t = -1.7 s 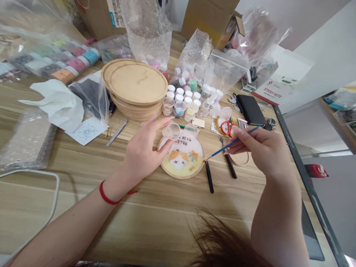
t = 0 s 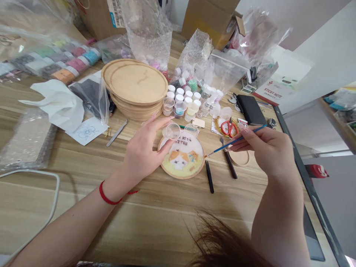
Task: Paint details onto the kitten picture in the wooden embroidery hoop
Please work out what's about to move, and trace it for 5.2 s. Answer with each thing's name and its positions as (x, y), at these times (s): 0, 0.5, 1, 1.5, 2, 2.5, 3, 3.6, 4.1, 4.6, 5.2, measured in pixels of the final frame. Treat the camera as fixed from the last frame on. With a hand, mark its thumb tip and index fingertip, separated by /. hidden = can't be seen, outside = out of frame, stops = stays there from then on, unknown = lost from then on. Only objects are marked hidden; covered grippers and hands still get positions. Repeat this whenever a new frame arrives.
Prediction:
blue paintbrush: (234, 142) (230, 145) (228, 145) (227, 145) (222, 145) (223, 146) (225, 145) (222, 146) (223, 147) (225, 149) (224, 150)
right hand: (236, 126)/(235, 138) (231, 130)/(232, 142) (229, 130)/(228, 143) (230, 130)/(228, 142) (225, 131)/(222, 144) (226, 131)/(223, 144) (228, 131)/(226, 143) (224, 134)/(220, 145) (225, 133)/(223, 145) (226, 135)/(224, 149) (223, 136)/(221, 149)

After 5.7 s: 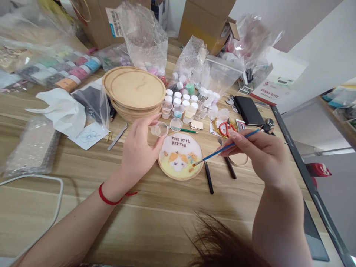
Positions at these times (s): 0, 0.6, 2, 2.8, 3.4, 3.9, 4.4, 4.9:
blue paintbrush: (225, 148) (231, 129) (215, 142) (209, 142) (207, 149) (206, 151) (260, 147) (282, 162)
small clear paint pot with hinged lid: (161, 131) (167, 126) (177, 138) (191, 148) (190, 154) (186, 149) (207, 132) (217, 132)
left hand: (163, 134)/(159, 116) (170, 140)/(161, 119) (176, 147)/(171, 134) (185, 157)/(179, 135) (186, 163)/(172, 124) (186, 162)/(171, 122) (203, 142)/(201, 113) (208, 141)/(216, 119)
right hand: (231, 134)/(227, 145) (248, 119)/(232, 127) (213, 149)/(196, 132) (195, 157)/(188, 139) (192, 163)/(183, 149) (190, 164)/(182, 146) (231, 148)/(259, 121) (255, 156)/(279, 136)

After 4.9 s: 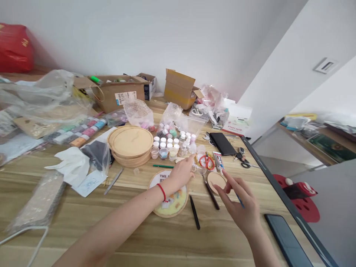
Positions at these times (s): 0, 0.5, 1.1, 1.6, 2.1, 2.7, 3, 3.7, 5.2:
blue paintbrush: (233, 188) (214, 178) (191, 179) (167, 180) (177, 174) (195, 164) (190, 168) (191, 162) (188, 178)
small clear paint pot with hinged lid: (194, 168) (184, 166) (184, 166) hidden hidden hidden hidden hidden hidden
white tissue: (72, 165) (62, 160) (64, 159) (140, 152) (151, 150) (167, 145) (163, 150) (156, 169) (145, 160)
left hand: (192, 175)/(196, 155) (103, 167)/(93, 157) (63, 173)/(69, 174) (135, 162)/(134, 175) (153, 159)/(147, 158) (149, 156)/(152, 160) (154, 162)/(159, 166) (167, 185)/(171, 146) (161, 170)/(168, 166)
right hand: (220, 186)/(223, 170) (202, 179)/(202, 163) (184, 185)/(181, 169) (156, 186)/(143, 173) (167, 172)/(152, 162) (181, 168)/(185, 143) (179, 172)/(168, 163) (180, 173)/(174, 174) (171, 179)/(165, 170)

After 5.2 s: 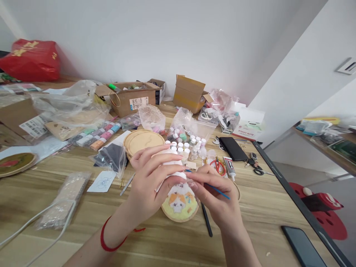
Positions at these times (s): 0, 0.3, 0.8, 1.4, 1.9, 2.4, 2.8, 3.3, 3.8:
blue paintbrush: (207, 185) (203, 190) (195, 179) (193, 176) (190, 176) (194, 177) (194, 173) (204, 171) (205, 171)
white tissue: (175, 168) (169, 162) (169, 174) (158, 180) (155, 182) (150, 171) (153, 189) (157, 171) (151, 174)
left hand: (180, 175)/(186, 171) (174, 175)/(182, 175) (162, 160)/(171, 166) (166, 167)/(168, 178) (163, 166)/(166, 177) (153, 154)/(157, 163) (165, 182)/(165, 195) (172, 192)/(168, 201) (169, 190)/(166, 197)
right hand: (190, 184)/(185, 176) (185, 192)/(179, 178) (189, 190)/(179, 179) (186, 189)/(171, 179) (184, 193)/(167, 183) (185, 196)/(170, 187) (184, 188)/(171, 182) (195, 186)/(180, 177) (196, 186)/(184, 177)

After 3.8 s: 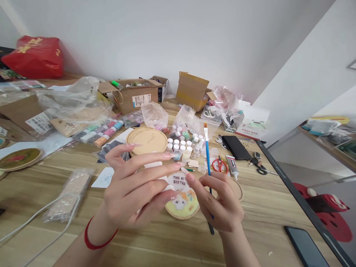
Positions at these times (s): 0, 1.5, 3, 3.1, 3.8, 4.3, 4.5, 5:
blue paintbrush: (209, 169) (200, 168) (205, 171) (205, 171) (208, 168) (210, 171) (218, 168) (205, 173)
white tissue: (155, 171) (166, 215) (179, 185) (179, 186) (168, 183) (160, 182) (151, 192) (157, 199)
left hand: (173, 187)/(170, 194) (178, 169)/(171, 203) (183, 190)/(187, 177) (184, 193)/(185, 180) (195, 207)/(206, 180) (171, 166)/(174, 161) (166, 152)/(154, 166) (166, 143)/(173, 174)
right hand: (200, 184)/(188, 174) (186, 190)/(174, 195) (195, 192)/(181, 188) (197, 194)/(181, 186) (201, 194)/(187, 185) (199, 182)/(190, 177) (199, 177)/(200, 182) (192, 184)/(186, 170)

